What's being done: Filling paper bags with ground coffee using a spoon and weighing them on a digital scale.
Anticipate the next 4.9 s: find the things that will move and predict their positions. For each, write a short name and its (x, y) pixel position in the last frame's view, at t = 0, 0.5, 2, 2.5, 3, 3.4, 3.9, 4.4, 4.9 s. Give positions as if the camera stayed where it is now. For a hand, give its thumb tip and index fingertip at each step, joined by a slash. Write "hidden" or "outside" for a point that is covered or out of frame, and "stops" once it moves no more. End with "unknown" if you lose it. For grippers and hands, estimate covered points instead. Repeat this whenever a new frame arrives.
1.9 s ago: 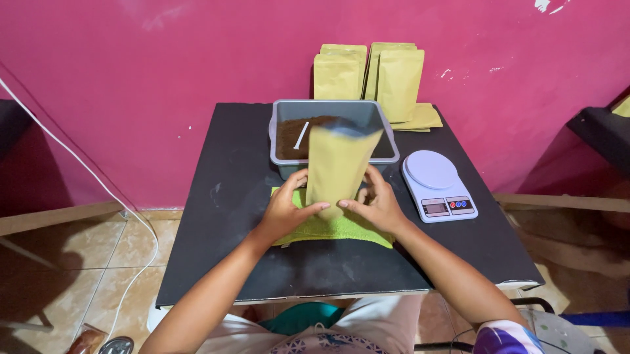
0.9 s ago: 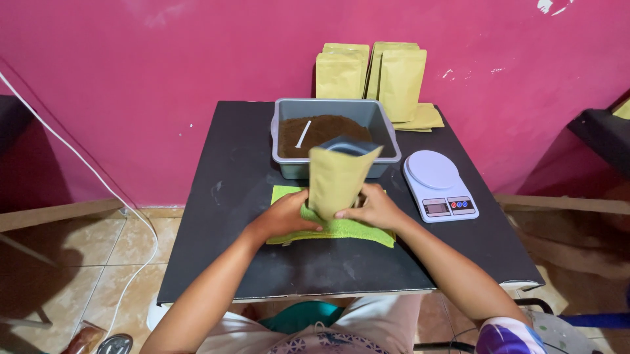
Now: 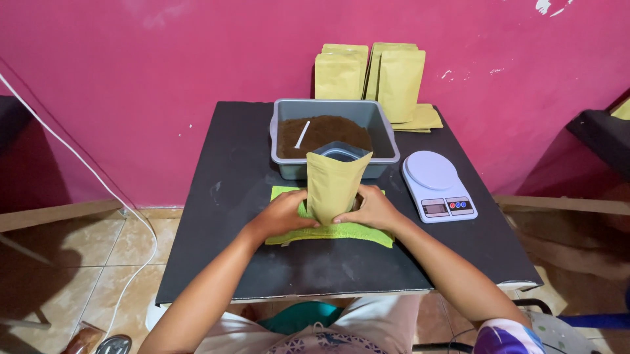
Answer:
yellow-brown paper pouch: (334, 187) (332, 186) (332, 186) (331, 181) (332, 182) (333, 183) (332, 184) (347, 154) (334, 183)
right hand: (336, 223)/(341, 199) (336, 222)/(337, 196) (333, 228)/(333, 202) (333, 223)/(333, 200) (332, 223)/(332, 197) (333, 226)/(334, 194) (335, 225)/(336, 198) (342, 199)/(344, 170) (341, 228)/(338, 191)

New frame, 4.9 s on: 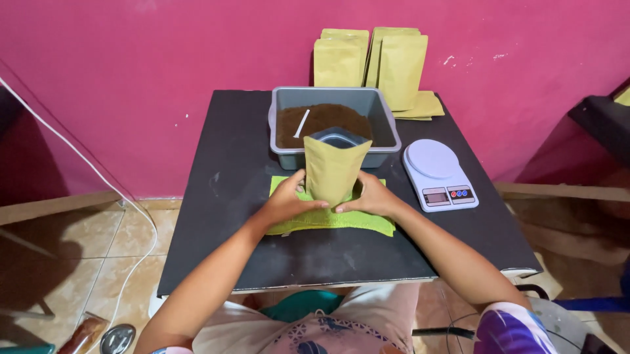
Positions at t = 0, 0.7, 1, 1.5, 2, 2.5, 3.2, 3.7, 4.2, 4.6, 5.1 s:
yellow-brown paper pouch: (333, 170) (330, 172) (343, 135) (332, 170) (330, 171) (334, 157) (333, 188) (334, 177) (335, 166) (362, 111) (333, 177)
left hand: (331, 208)/(319, 177) (308, 199)/(305, 188) (310, 170)/(312, 160) (321, 213)/(316, 190) (315, 210)/(310, 192) (329, 202)/(320, 182) (324, 223)/(324, 190) (323, 217)/(321, 194) (323, 203)/(318, 185) (335, 158)/(329, 121) (325, 216)/(320, 189)
right hand: (339, 215)/(337, 178) (349, 194)/(347, 184) (360, 162)/(358, 158) (352, 210)/(351, 183) (345, 203)/(348, 194) (340, 197)/(344, 174) (341, 221)/(340, 188) (339, 216)/(339, 188) (339, 205)/(338, 182) (356, 164)/(356, 127) (335, 215)/(333, 188)

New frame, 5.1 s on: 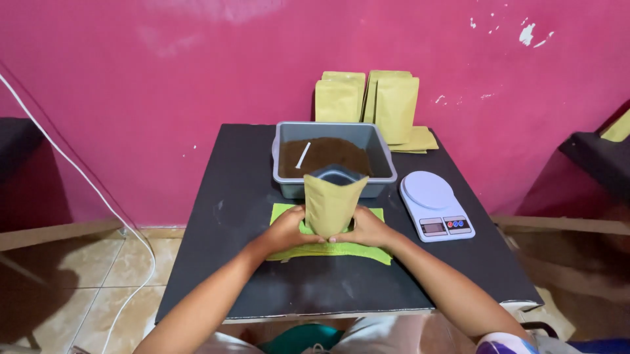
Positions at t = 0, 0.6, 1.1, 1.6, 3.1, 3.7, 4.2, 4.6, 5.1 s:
yellow-brown paper pouch: (331, 205) (331, 201) (331, 201) (326, 203) (344, 168) (332, 199) (330, 202) stops
left hand: (323, 243)/(318, 215) (320, 242)/(313, 219) (320, 242)/(313, 215) (318, 244)/(308, 220) (329, 219)/(318, 196) (323, 241)/(317, 218) stops
right hand: (332, 242)/(331, 215) (333, 239)/(334, 215) (334, 241)/(333, 215) (334, 240)/(333, 215) (342, 217)/(344, 188) (335, 241)/(333, 209) (336, 242)/(334, 217) stops

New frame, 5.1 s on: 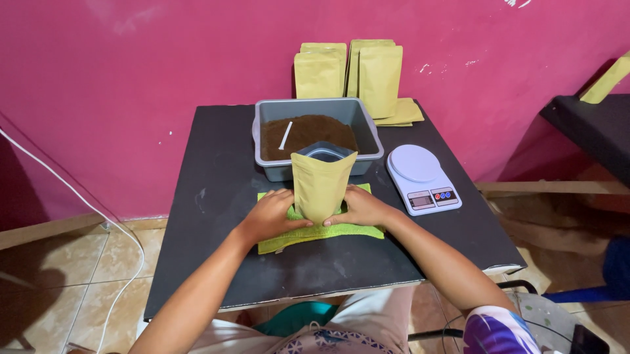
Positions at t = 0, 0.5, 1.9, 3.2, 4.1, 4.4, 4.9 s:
yellow-brown paper pouch: (320, 186) (329, 131) (311, 185) (326, 121) (329, 187) (333, 186) (325, 215)
left hand: (311, 223)/(305, 200) (312, 181)/(306, 155) (309, 221)/(302, 197) (320, 184)/(301, 161) (350, 175)/(340, 159) (355, 168)/(346, 162) (327, 199)/(317, 199)
right hand: (329, 226)/(326, 202) (329, 193)/(328, 157) (323, 218)/(335, 204) (333, 183)/(345, 155) (364, 164)/(373, 172) (365, 165)/(371, 172) (345, 209)/(360, 200)

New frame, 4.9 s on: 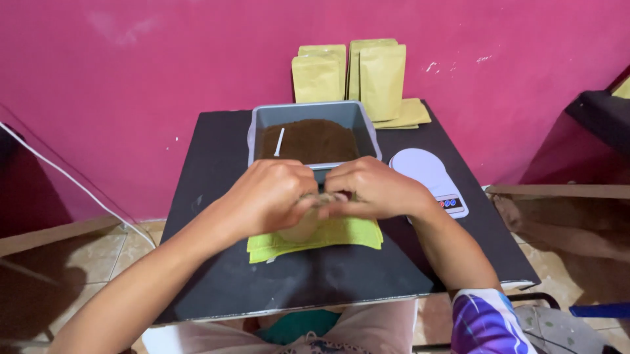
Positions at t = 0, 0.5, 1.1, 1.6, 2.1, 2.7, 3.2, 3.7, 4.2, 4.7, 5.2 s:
yellow-brown paper pouch: (305, 218) (304, 336) (334, 341) (339, 336) (168, 172) (222, 99) (233, 81) (224, 81) (241, 90) stops
left hand: (308, 202)/(298, 202) (310, 317)/(297, 309) (301, 332)/(279, 338) (305, 330)/(274, 328) (146, 153)/(113, 158) (206, 79)/(199, 78) (246, 112)/(205, 85) (214, 96)/(179, 79) (340, 77)/(346, 55) (369, 80)/(374, 47) (371, 72)/(378, 37)
right hand: (325, 212)/(343, 203) (318, 325)/(345, 308) (369, 344)/(407, 327) (372, 328)/(410, 318) (348, 220)/(367, 220) (341, 215)/(358, 220) (339, 206)/(356, 213) (340, 205)/(356, 212) (344, 205)/(357, 211) (344, 209)/(353, 213) (341, 207)/(352, 211)

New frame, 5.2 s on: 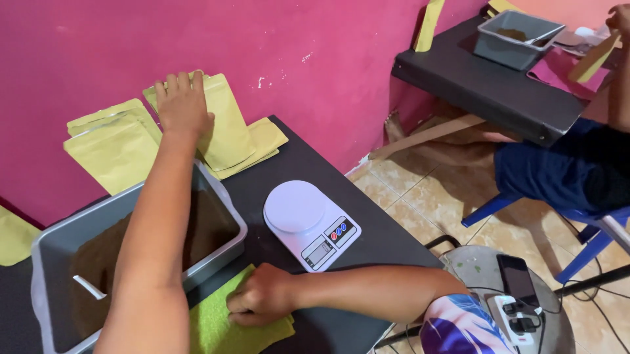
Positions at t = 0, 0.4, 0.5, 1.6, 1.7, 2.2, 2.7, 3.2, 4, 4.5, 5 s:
yellow-brown paper pouch: (220, 122) (221, 128) (219, 127) (18, 154) outside outside outside outside outside outside outside
left hand: (207, 113)/(193, 71) (193, 96)/(196, 91) (193, 96)/(196, 92) outside outside unknown
right hand: (234, 313)/(250, 310) (235, 310)/(246, 307) (235, 308)/(247, 305) (235, 310)/(248, 305) (223, 325)/(237, 324) outside outside outside outside/(65, 340) (76, 353)/(61, 346) (86, 340)/(71, 342)

